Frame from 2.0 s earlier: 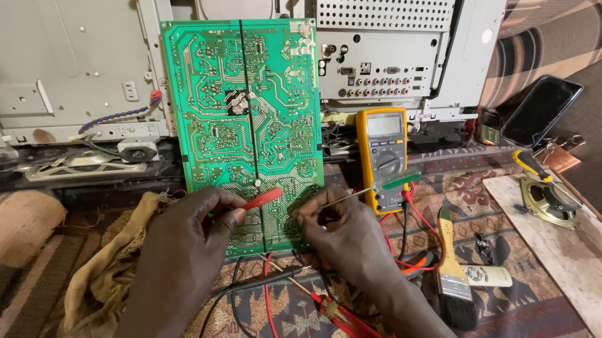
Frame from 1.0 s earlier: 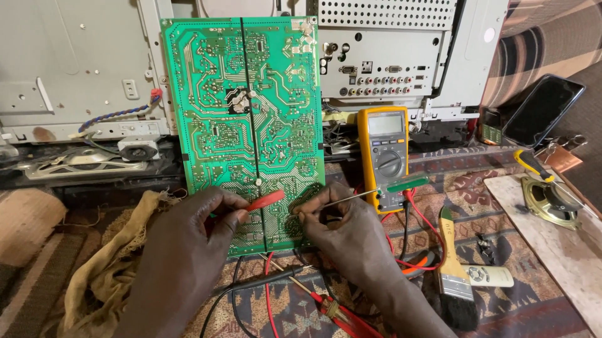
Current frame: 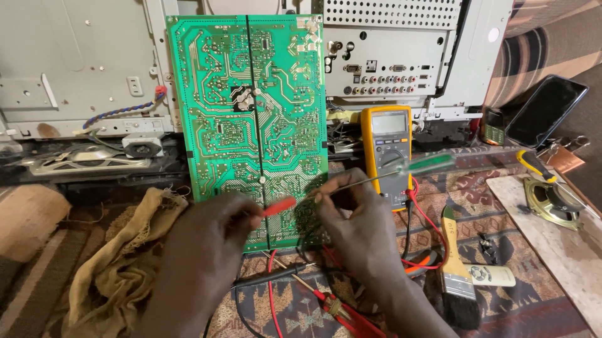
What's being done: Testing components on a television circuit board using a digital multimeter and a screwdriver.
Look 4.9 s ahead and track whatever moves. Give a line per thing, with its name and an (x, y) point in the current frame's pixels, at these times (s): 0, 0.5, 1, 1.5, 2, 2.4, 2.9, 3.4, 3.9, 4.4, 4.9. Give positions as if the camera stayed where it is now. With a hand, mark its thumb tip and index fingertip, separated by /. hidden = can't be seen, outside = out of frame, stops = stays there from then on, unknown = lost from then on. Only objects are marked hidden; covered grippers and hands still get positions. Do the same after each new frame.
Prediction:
red-handled toothbrush: (267, 212) (254, 199) (235, 182) (236, 184) (213, 178) (229, 176) (233, 168) (235, 170) (235, 171) (267, 182) (274, 201)
green-handled screwdriver: (388, 175) (389, 176) (392, 181) (387, 190) (375, 182) (387, 178) (388, 175) (382, 174) (379, 172) (399, 172) (392, 173)
left hand: (264, 219)/(261, 220) (243, 205)/(249, 206) (228, 192)/(229, 197) (231, 190)/(232, 197) (202, 189)/(207, 197) (221, 185)/(224, 191) (228, 177)/(229, 180) (229, 179)/(229, 184) (232, 180)/(229, 180) (260, 190)/(259, 201) (266, 211)/(265, 212)
right hand: (318, 197)/(324, 196) (318, 200)/(323, 198) (319, 193)/(322, 194) (312, 194)/(313, 196) (300, 189)/(301, 188) (310, 176)/(317, 174) (308, 166)/(315, 164) (303, 165)/(306, 160) (303, 165)/(305, 161) (327, 156)/(333, 151) (314, 164)/(322, 160)

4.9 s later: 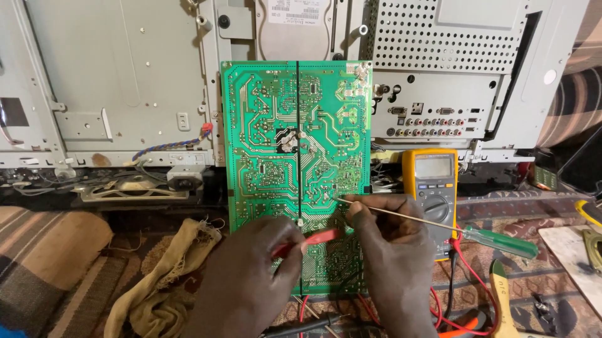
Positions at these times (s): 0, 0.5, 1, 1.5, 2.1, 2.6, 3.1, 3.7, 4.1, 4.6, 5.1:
red-handled toothbrush: (308, 240) (274, 212) (276, 213) (276, 212) (279, 212) (298, 210) (291, 229) (276, 218) stops
green-handled screwdriver: (440, 225) (416, 243) (417, 237) (420, 231) (424, 224) (451, 227) (424, 228) (419, 228) stops
left hand: (300, 250)/(298, 252) (269, 223)/(268, 226) (271, 224)/(268, 225) (271, 224)/(268, 227) (272, 224)/(271, 226) (291, 219)/(290, 223) (284, 237)/(282, 237) (268, 229)/(268, 229) stops
right hand: (354, 208)/(362, 203) (333, 216)/(337, 214) (332, 211)/(336, 210) (334, 209)/(338, 207) (337, 208)/(344, 210) (368, 200)/(374, 199) (337, 212)/(343, 213) (334, 212)/(339, 213) (334, 212)/(340, 212) (331, 212)/(334, 211) (333, 209)/(337, 207)

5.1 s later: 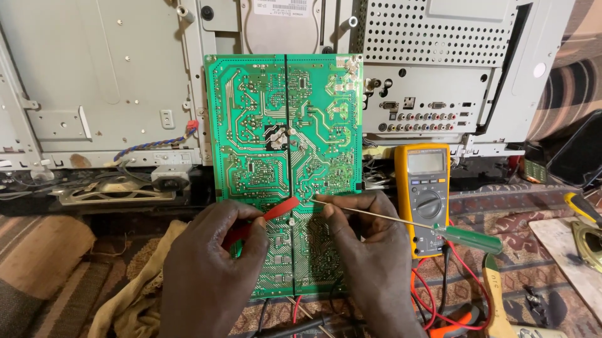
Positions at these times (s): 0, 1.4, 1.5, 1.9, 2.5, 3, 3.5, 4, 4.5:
red-handled toothbrush: (268, 215) (247, 208) (239, 205) (242, 206) (247, 208) (249, 208) (250, 208) stops
green-handled screwdriver: (411, 223) (428, 217) (427, 217) (427, 216) (402, 212) (400, 210) (402, 208) (402, 208) (402, 214)
left hand: (259, 227)/(262, 228) (237, 219)/(241, 221) (229, 215)/(234, 218) (233, 217)/(237, 219) (237, 217)/(243, 222) (239, 218)/(245, 222) (241, 218)/(245, 221) (246, 220)/(250, 220) (246, 219)/(249, 222)
right hand: (325, 208)/(329, 205) (347, 200)/(353, 200) (347, 200)/(351, 200) (346, 201)/(350, 199) (324, 224)/(326, 222) (324, 223)/(328, 221) (327, 227)/(328, 225) stops

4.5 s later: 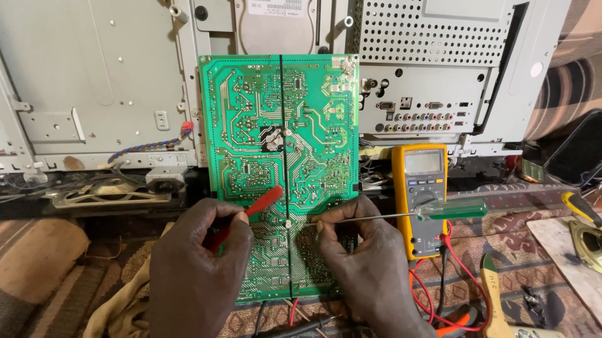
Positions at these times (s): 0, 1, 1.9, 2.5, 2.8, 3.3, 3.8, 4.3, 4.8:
red-handled toothbrush: (250, 210) (252, 210) (250, 211) (252, 210) (254, 210) (254, 210) (256, 211) (264, 213) (265, 213)
green-handled screwdriver: (400, 215) (403, 211) (404, 210) (404, 204) (403, 210) (399, 222) (396, 219) (421, 218) (411, 216)
left hand: (243, 221)/(245, 224) (244, 221)/(247, 222) (244, 221)/(247, 220) (245, 220)/(248, 219) (244, 219)/(247, 222) (244, 219)/(249, 223) (248, 219)/(249, 222) (258, 224)/(258, 224) (260, 223)/(260, 224)
right hand: (325, 227)/(324, 225) (322, 225)/(324, 222) (324, 222)/(328, 220) (323, 223)/(329, 219) (323, 225)/(328, 226) (318, 227)/(321, 225) (318, 228)/(319, 227) (332, 224)/(335, 219) (328, 225)/(331, 222)

